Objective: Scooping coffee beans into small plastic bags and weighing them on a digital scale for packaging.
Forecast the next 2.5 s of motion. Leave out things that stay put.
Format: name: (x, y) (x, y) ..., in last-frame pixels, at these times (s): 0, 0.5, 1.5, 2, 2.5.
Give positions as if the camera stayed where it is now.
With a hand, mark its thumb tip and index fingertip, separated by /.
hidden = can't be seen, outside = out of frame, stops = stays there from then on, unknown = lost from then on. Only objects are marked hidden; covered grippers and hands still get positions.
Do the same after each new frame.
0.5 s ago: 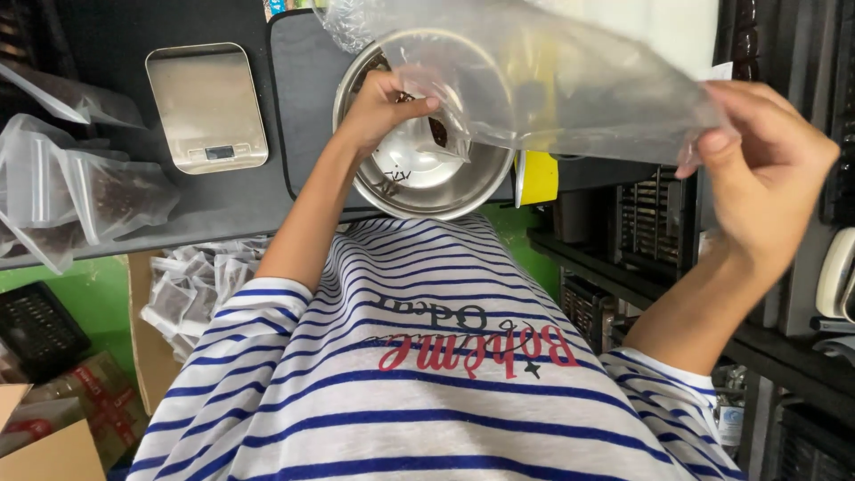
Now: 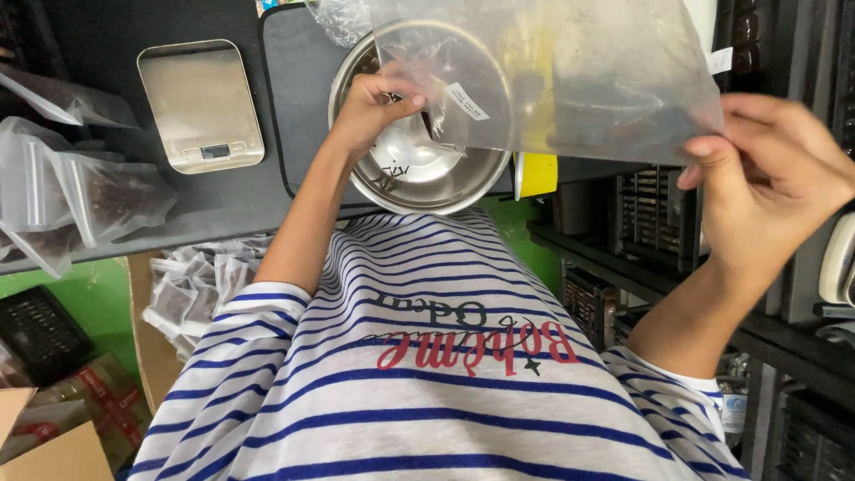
large clear plastic bag: (554, 77) (541, 81) outside stops
stainless steel bowl: (421, 123) (421, 123) (421, 123) (449, 125) (461, 107)
small open plastic pouch with beans: (427, 131) (426, 134) (450, 110) (245, 27) (313, 74)
left hand: (425, 103)/(425, 93) (423, 106)/(423, 95) (471, 163)/(419, 45) (319, 67)/outside (358, 109)/(245, 43)
right hand: (698, 125)/(703, 117) (707, 138)/(721, 132) (537, 122)/(541, 119) (488, 168)/(488, 163) (485, 163)/(485, 149)

